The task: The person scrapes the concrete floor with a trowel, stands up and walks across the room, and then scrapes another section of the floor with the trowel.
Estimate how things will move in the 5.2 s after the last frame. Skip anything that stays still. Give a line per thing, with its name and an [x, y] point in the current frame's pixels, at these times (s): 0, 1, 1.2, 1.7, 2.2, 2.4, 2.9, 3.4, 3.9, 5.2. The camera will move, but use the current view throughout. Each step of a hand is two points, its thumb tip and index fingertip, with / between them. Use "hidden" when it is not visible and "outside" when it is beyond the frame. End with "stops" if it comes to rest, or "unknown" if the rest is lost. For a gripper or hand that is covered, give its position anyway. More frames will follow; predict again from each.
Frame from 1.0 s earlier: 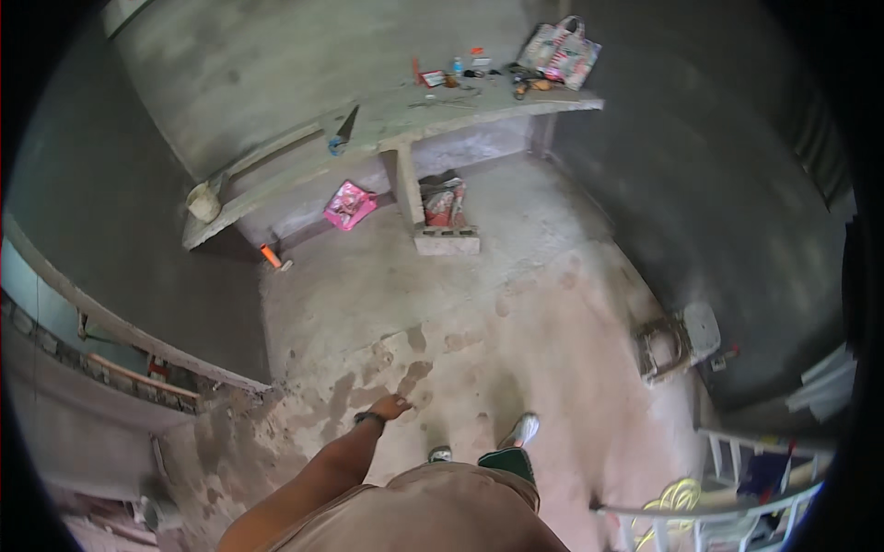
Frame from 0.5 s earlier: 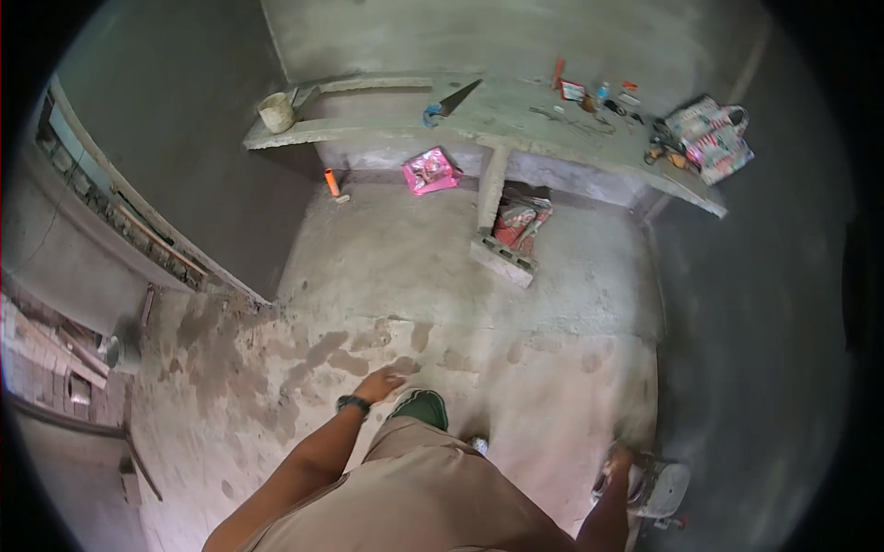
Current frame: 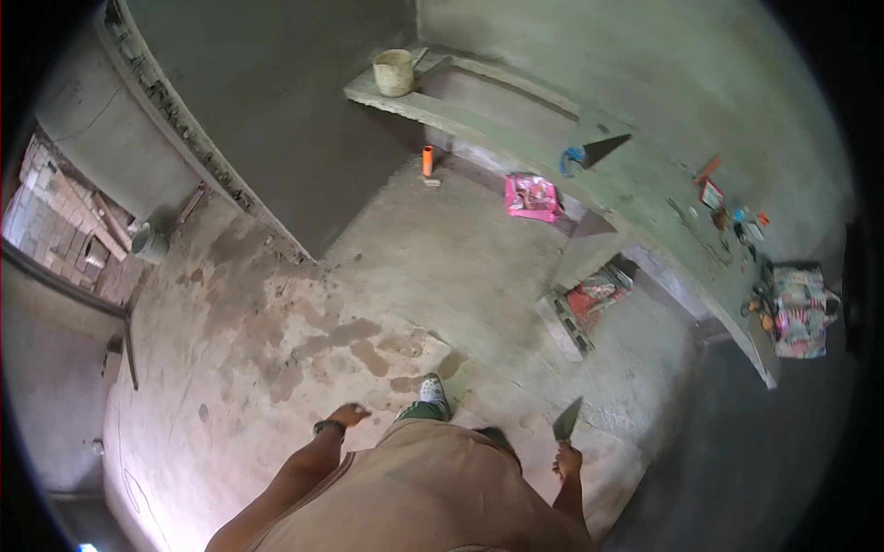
pointed metal trowel: [566, 424] [491, 241] [420, 229] [328, 259] [267, 283] [187, 286] [144, 311] [104, 319] [78, 324] [79, 305]
left hand: [372, 411]/[362, 410] [411, 434]/[418, 443] [417, 425]/[423, 433] [213, 417]/[221, 422] [253, 487]/[265, 490] [225, 461]/[238, 466] [172, 449]/[183, 455] [106, 407]/[110, 413] [99, 420]/[107, 427] [71, 361]/[75, 363]
right hand: [562, 441]/[559, 450] [497, 240]/[506, 242] [428, 231]/[437, 230] [335, 257]/[341, 256] [269, 282]/[276, 281] [186, 299]/[195, 293] [144, 314]/[148, 311] [159, 323]/[162, 319] [80, 325]/[86, 324] [78, 313]/[81, 317]

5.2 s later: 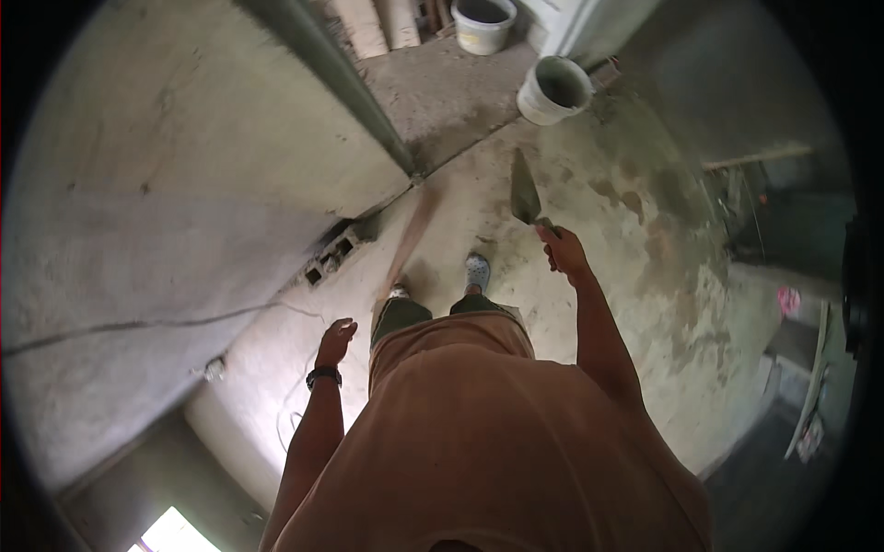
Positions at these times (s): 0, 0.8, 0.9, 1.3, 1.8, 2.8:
pointed metal trowel: [525, 195] [450, 459] [441, 460] [442, 400] [427, 375] [439, 357]
left hand: [354, 324]/[351, 320] [371, 322]/[376, 307] [377, 323]/[383, 308] [374, 341]/[382, 325] [368, 368]/[369, 358] [361, 359]/[359, 352]
right hand: [540, 230]/[544, 245] [441, 467]/[427, 468] [429, 464]/[417, 466] [409, 418]/[416, 419] [399, 407]/[412, 403] [427, 391]/[429, 388]

